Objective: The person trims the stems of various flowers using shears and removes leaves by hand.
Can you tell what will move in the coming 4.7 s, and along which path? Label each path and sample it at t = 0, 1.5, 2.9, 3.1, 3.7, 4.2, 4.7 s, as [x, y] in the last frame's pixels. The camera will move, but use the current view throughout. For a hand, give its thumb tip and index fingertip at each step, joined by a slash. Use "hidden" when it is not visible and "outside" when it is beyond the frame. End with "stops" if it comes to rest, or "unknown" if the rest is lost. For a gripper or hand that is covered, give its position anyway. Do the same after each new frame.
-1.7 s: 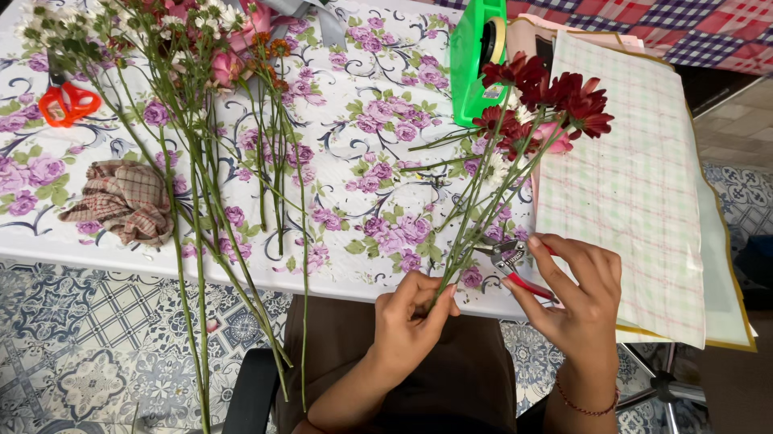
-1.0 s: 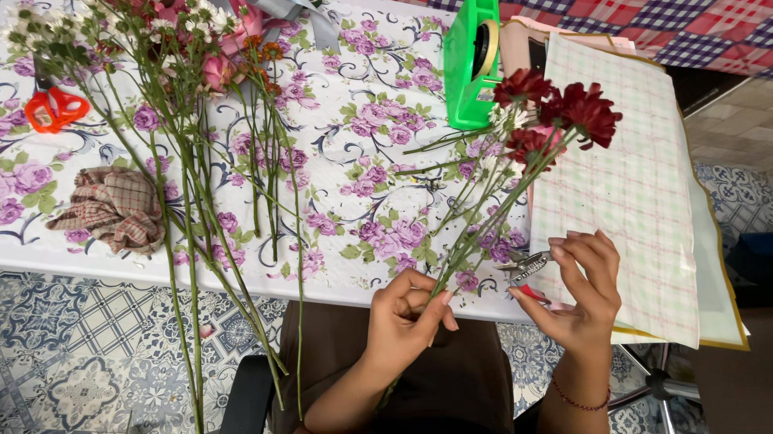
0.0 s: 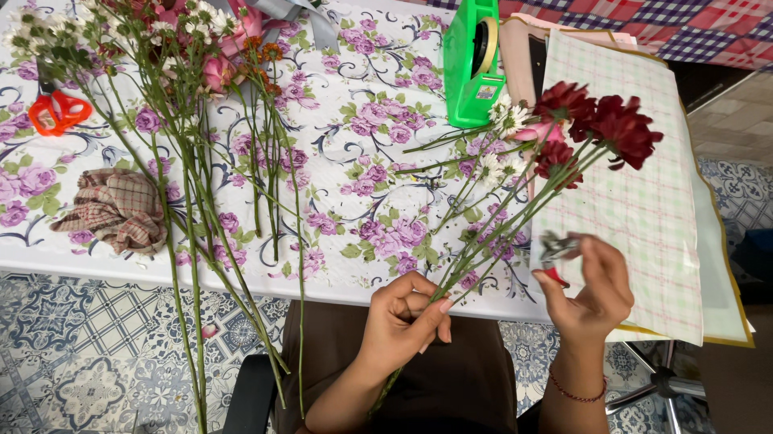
dark red chrysanthemum stem: [498, 223] [476, 214] [488, 213] [491, 213] [471, 212] [437, 204] [464, 211]
red-handled pruning shears: [554, 256] [575, 267] [545, 244] [542, 241] [521, 258] [512, 275] [504, 276]
left hand: [446, 304]/[439, 299] [444, 283]/[452, 315] [450, 285]/[454, 313] [450, 287]/[445, 319] [442, 284]/[448, 307] [435, 269]/[439, 287] [439, 280]/[462, 295]
right hand: [537, 270]/[586, 244] [540, 285]/[614, 250] [521, 256]/[577, 229] [523, 257]/[572, 225] [523, 279]/[539, 246] [507, 311]/[524, 251] [492, 303]/[520, 250]

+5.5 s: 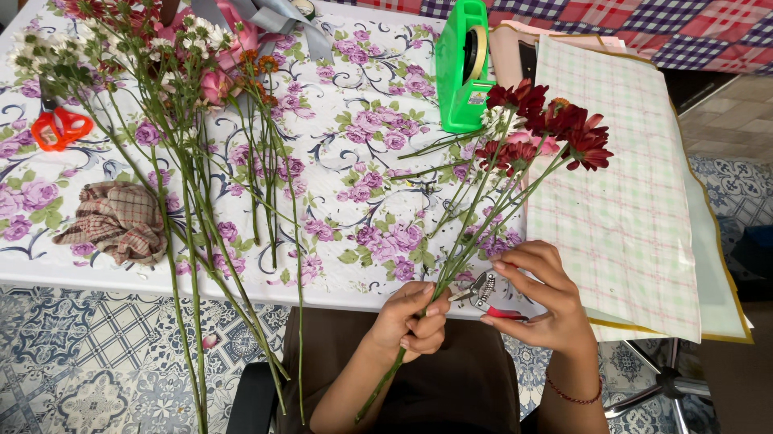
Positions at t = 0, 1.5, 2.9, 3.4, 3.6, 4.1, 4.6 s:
red-handled pruning shears: [484, 291] [492, 277] [493, 272] [484, 282] [485, 284] [490, 279] [489, 277]
left hand: [433, 289]/[431, 317] [437, 285]/[434, 318] [435, 280]/[452, 293] [443, 287]/[446, 305] [443, 289]/[447, 305] [446, 289]/[453, 303] [440, 290]/[442, 309]
right hand: [479, 318]/[494, 267] [487, 291]/[505, 260] [490, 289]/[504, 252] [481, 306]/[493, 262] [483, 307]/[495, 265] [491, 289]/[501, 261] [495, 293]/[500, 260]

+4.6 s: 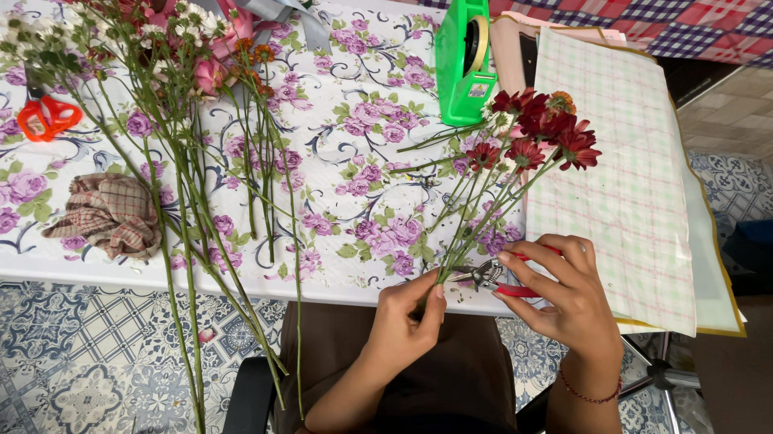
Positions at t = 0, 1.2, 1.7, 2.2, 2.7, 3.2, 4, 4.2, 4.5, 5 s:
dark red chrysanthemum stem: [476, 227] [466, 229] [474, 225] [480, 220] [492, 223] [491, 229] [496, 237] [495, 236] [497, 238] [489, 232]
red-handled pruning shears: [490, 274] [490, 272] [507, 283] [508, 270] [501, 269] [503, 268] [504, 273] [503, 272] [505, 274] [510, 289]
left hand: [441, 287]/[442, 306] [437, 298]/[442, 275] [442, 290]/[452, 284] [433, 282]/[449, 298] [439, 289]/[451, 299] [437, 292]/[450, 294] [437, 300]/[447, 310] [436, 300]/[446, 312] [438, 302]/[446, 314] [432, 296]/[445, 307]
right hand: [496, 290]/[502, 257] [504, 268]/[498, 261] [497, 312]/[521, 256] [492, 288]/[529, 251] [489, 286]/[516, 251] [493, 282]/[519, 250] [494, 290]/[519, 261] [493, 290]/[518, 261] [498, 290]/[521, 258] [503, 320]/[522, 264]

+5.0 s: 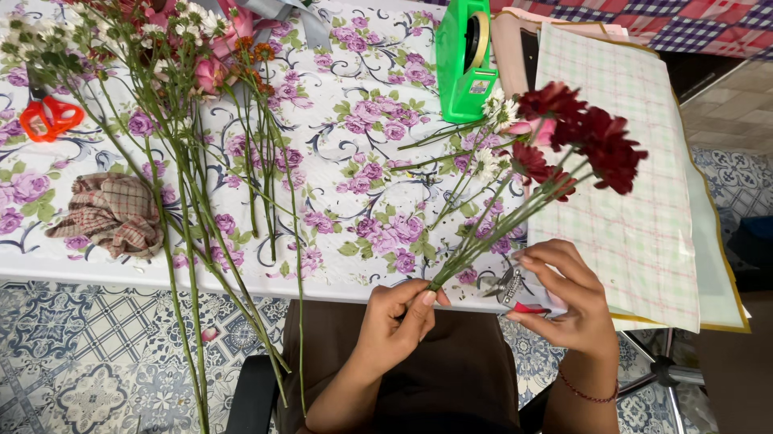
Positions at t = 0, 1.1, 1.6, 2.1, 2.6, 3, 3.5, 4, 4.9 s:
dark red chrysanthemum stem: [489, 229] [477, 219] [423, 202] [256, 176] [178, 124] [263, 177] stops
red-handled pruning shears: [511, 287] [516, 288] [517, 274] [504, 269] [505, 279] [507, 282] [531, 281] [582, 258] [480, 248]
white chrysanthemum sprig: [478, 169] [478, 169] [478, 169] [478, 169] [478, 169] [478, 169] [478, 169] [478, 169] [371, 177]
left hand: [433, 293]/[445, 305] [428, 287]/[445, 296] [398, 264]/[416, 264] [270, 240]/[260, 216] [208, 185]/[180, 155] [279, 218]/[193, 203] [436, 215]/[421, 184] [462, 218]/[448, 203] [450, 205]/[436, 184]
right hand: [504, 317]/[523, 261] [505, 322]/[528, 261] [503, 309]/[534, 249] [506, 301]/[517, 244] [506, 304]/[511, 248] [507, 309]/[511, 250] [537, 312]/[528, 250] [595, 296]/[566, 232] [498, 294]/[469, 226]

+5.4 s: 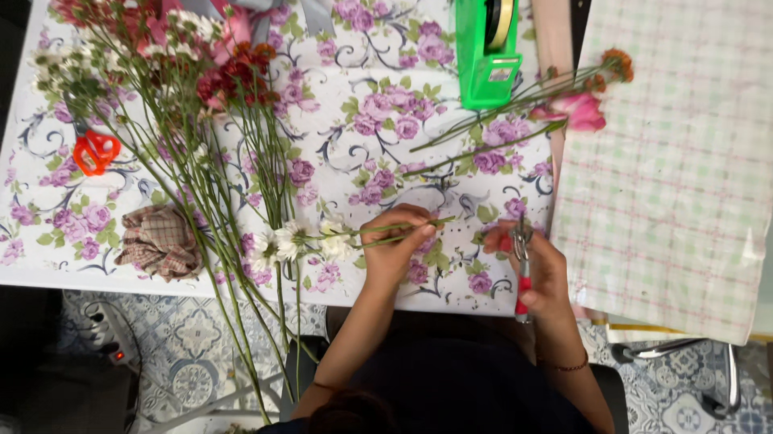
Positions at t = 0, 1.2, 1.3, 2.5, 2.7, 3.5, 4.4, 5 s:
red-handled pruning shears: [522, 251] [468, 257] [468, 259] [470, 264] [469, 265] [472, 271] stops
white chrysanthemum sprig: [338, 241] [354, 227] [354, 226] [355, 237] [355, 239] [353, 220] [352, 216] [357, 204]
left hand: [438, 228]/[425, 225] [444, 238]/[437, 236] [447, 241]/[439, 237] [450, 248]/[441, 245] [451, 248]/[442, 247] [442, 235]/[432, 249] [436, 229]/[429, 251] [441, 232]/[430, 256]
right hand: [521, 302]/[501, 227] [455, 292]/[466, 236] [461, 296]/[465, 237] [454, 304]/[466, 236] [461, 300]/[462, 244] [463, 301]/[477, 243] [461, 305]/[478, 245] [467, 297]/[481, 244]

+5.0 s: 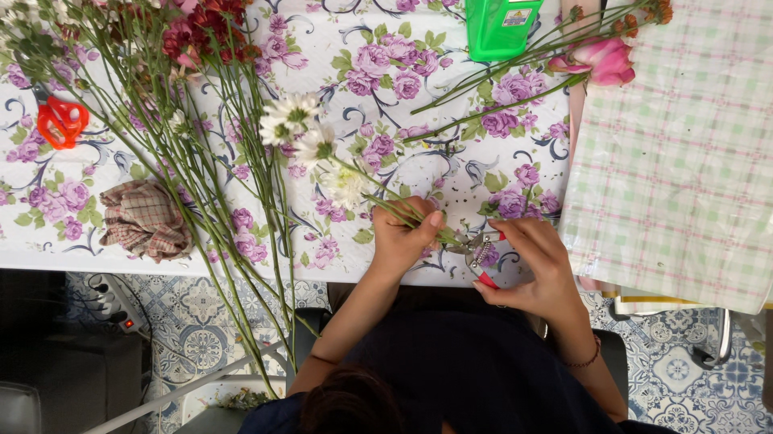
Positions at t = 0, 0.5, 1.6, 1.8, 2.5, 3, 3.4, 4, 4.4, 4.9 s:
red-handled pruning shears: [478, 253] [479, 254] [502, 250] [500, 245] [516, 236] [515, 246] [493, 266] [481, 262] [483, 260] [489, 259]
white chrysanthemum sprig: [353, 181] [357, 180] [356, 251] [352, 251] [321, 162] [334, 160] [404, 190] [414, 202] stops
left hand: [446, 209]/[434, 235] [442, 211]/[433, 234] [474, 250]/[464, 248] [474, 246]/[464, 244] [369, 221]/[366, 220] [371, 241]/[361, 218] [407, 271]/[414, 273] [424, 285]/[431, 283] [426, 289]/[431, 285] [429, 291]/[433, 290]
right hand: [474, 277]/[490, 222] [475, 272]/[490, 235] [492, 286]/[503, 227] [492, 278]/[503, 238] [517, 268]/[495, 219] [511, 278]/[498, 216] [474, 298]/[512, 222] [467, 287]/[498, 220] [478, 275]/[508, 228] [488, 270]/[513, 233]

